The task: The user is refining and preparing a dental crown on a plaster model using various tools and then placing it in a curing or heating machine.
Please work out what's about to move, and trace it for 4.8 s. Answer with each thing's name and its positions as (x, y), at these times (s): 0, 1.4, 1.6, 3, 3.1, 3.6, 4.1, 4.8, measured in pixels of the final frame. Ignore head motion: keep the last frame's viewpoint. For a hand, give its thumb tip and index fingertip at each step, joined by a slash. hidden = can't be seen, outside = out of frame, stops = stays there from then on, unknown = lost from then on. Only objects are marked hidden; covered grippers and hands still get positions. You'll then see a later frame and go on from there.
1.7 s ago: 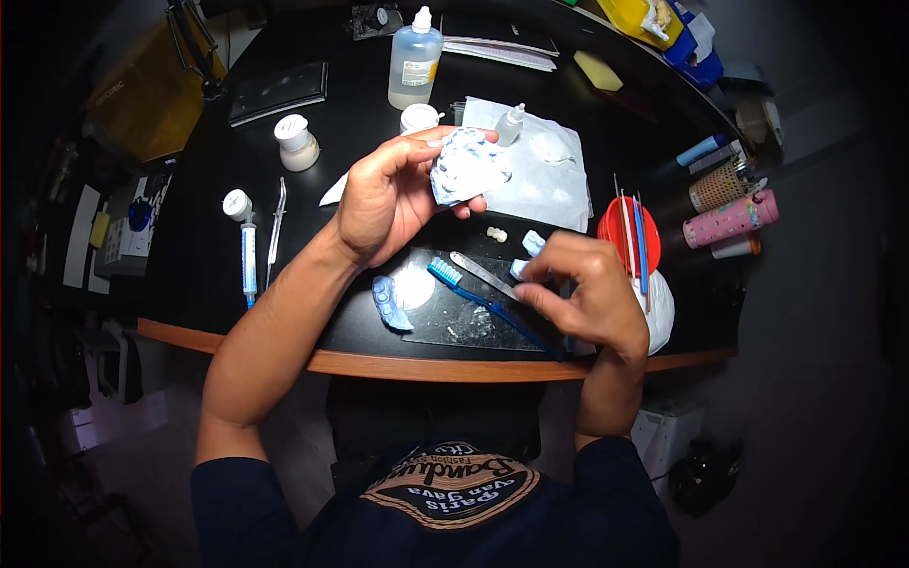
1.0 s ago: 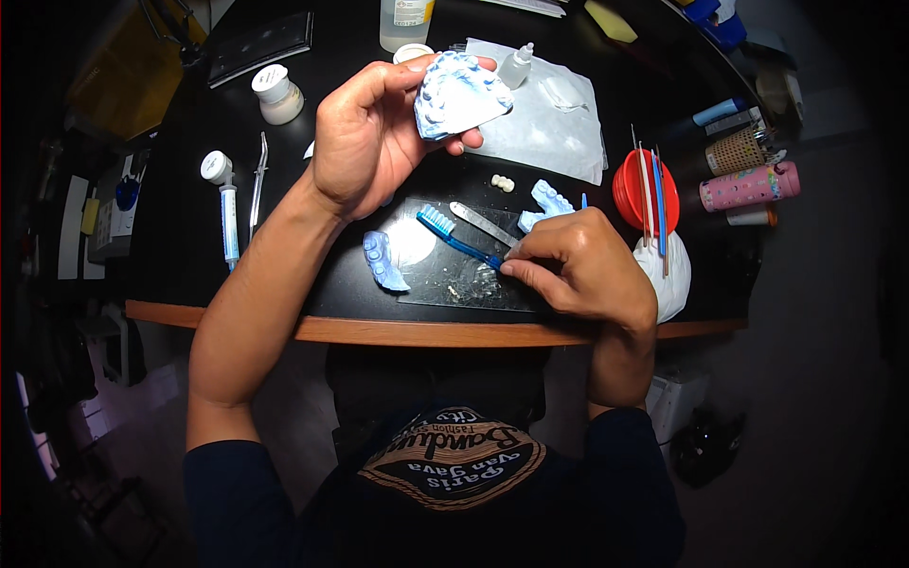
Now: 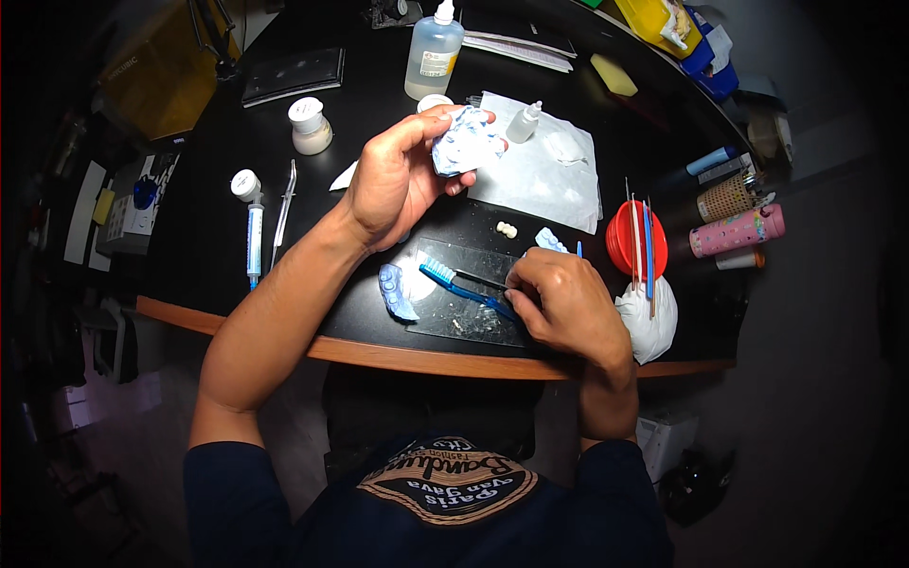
pale blue plaster dental model: (466, 142) (481, 187) (494, 201) (509, 212) stops
metal scalpel: (493, 284) (593, 249) (595, 254) (583, 270) (580, 270) stops
left hand: (435, 109)/(486, 112) (501, 203)/(508, 159) (510, 216)/(516, 172) (533, 241)/(526, 187) (532, 241)/(526, 187) (530, 239)/(525, 187) stops
right hand: (517, 287)/(521, 282) (545, 222)/(567, 209) (543, 230)/(565, 217) (546, 239)/(572, 241) (545, 240)/(571, 242) stops

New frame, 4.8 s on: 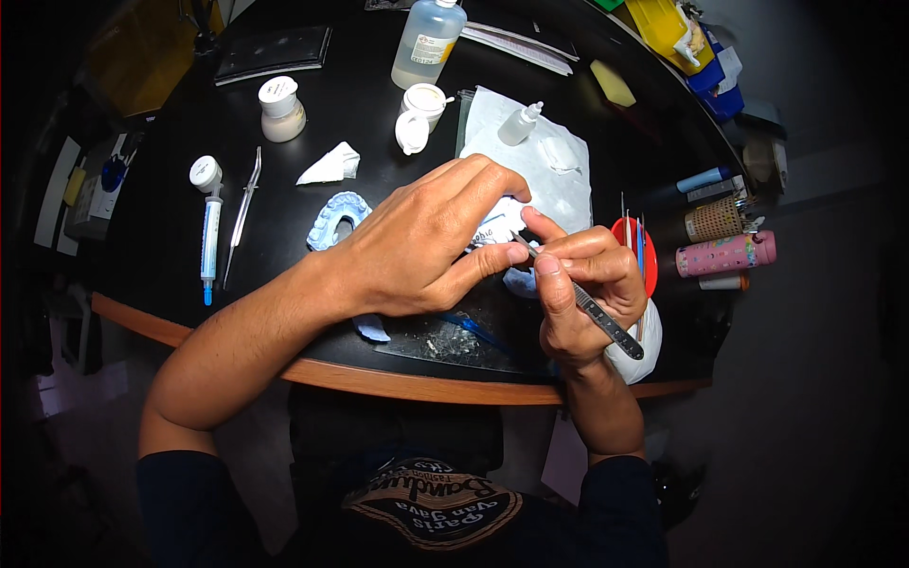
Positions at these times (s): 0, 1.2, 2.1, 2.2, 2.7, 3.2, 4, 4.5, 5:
left hand: (517, 252)/(518, 195) (507, 256)/(507, 203) (527, 278)/(533, 198) stops
right hand: (540, 257)/(565, 260) (533, 260)/(554, 268) (549, 273)/(575, 275) (547, 272)/(576, 276) unknown

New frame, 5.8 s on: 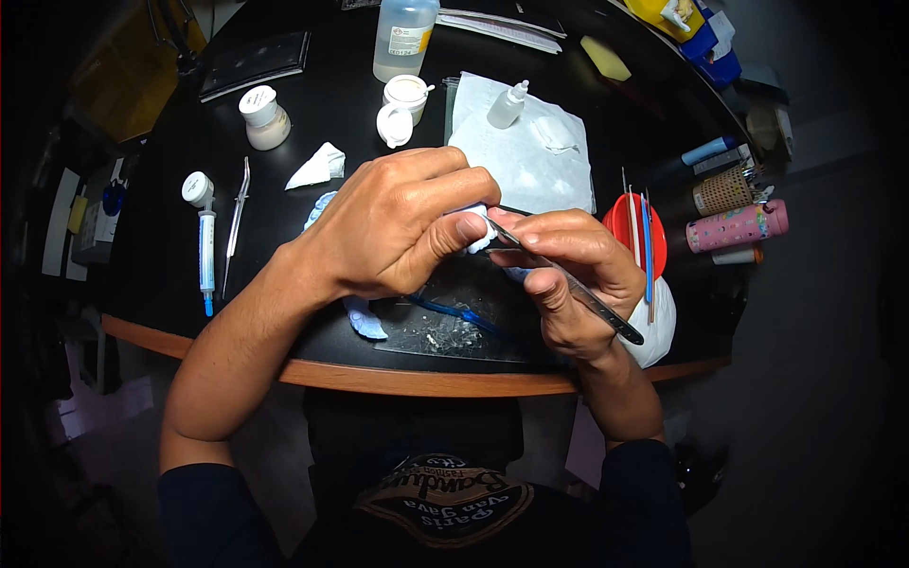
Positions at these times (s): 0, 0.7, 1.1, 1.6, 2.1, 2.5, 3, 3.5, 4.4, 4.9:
pale blue plaster dental model: (473, 229) (470, 236) (465, 234) (467, 233) (473, 232) (459, 226) (452, 245) stops
metal scalpel: (564, 278) (558, 320) (548, 323) (546, 322) (535, 325) (530, 329) (532, 338) (536, 336) (532, 342) (527, 341)
left hand: (492, 231)/(476, 202) (473, 197)/(473, 207) (469, 191)/(473, 205) (470, 191)/(474, 205) (473, 188)/(480, 206) (477, 208)/(474, 214) (481, 276)/(477, 225) (480, 276)/(476, 225) (481, 286)/(471, 222) (475, 279)/(468, 219)
right hand: (515, 273)/(528, 235) (500, 270)/(523, 277) (494, 271)/(508, 277) (494, 270)/(509, 277) (480, 281)/(499, 280) (478, 289)/(495, 281) (488, 295)/(497, 294) stops

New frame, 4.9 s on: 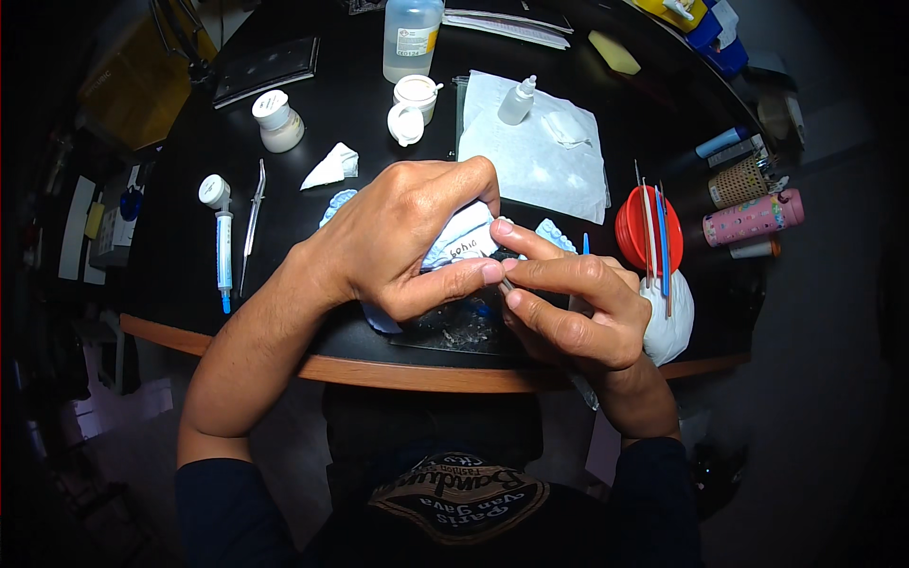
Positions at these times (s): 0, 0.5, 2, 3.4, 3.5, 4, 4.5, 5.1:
pale blue plaster dental model: (462, 237) (468, 234) (470, 239) (488, 211) (487, 211) (490, 213) (493, 224) (492, 221)
metal scalpel: (541, 334) (549, 329) (562, 329) (568, 326) (568, 324) (569, 325) (570, 325) (567, 332)
left hand: (488, 272)/(480, 214) (501, 268)/(485, 202) (505, 292)/(494, 205) (503, 228)/(489, 167) (504, 227)/(490, 168) (510, 225)/(493, 171) (497, 205)/(495, 196) (498, 212)/(494, 189)
right hand: (505, 291)/(514, 289) (504, 287)/(517, 282) (511, 290)/(531, 292) (519, 267)/(541, 276) (520, 264)/(543, 274) unknown

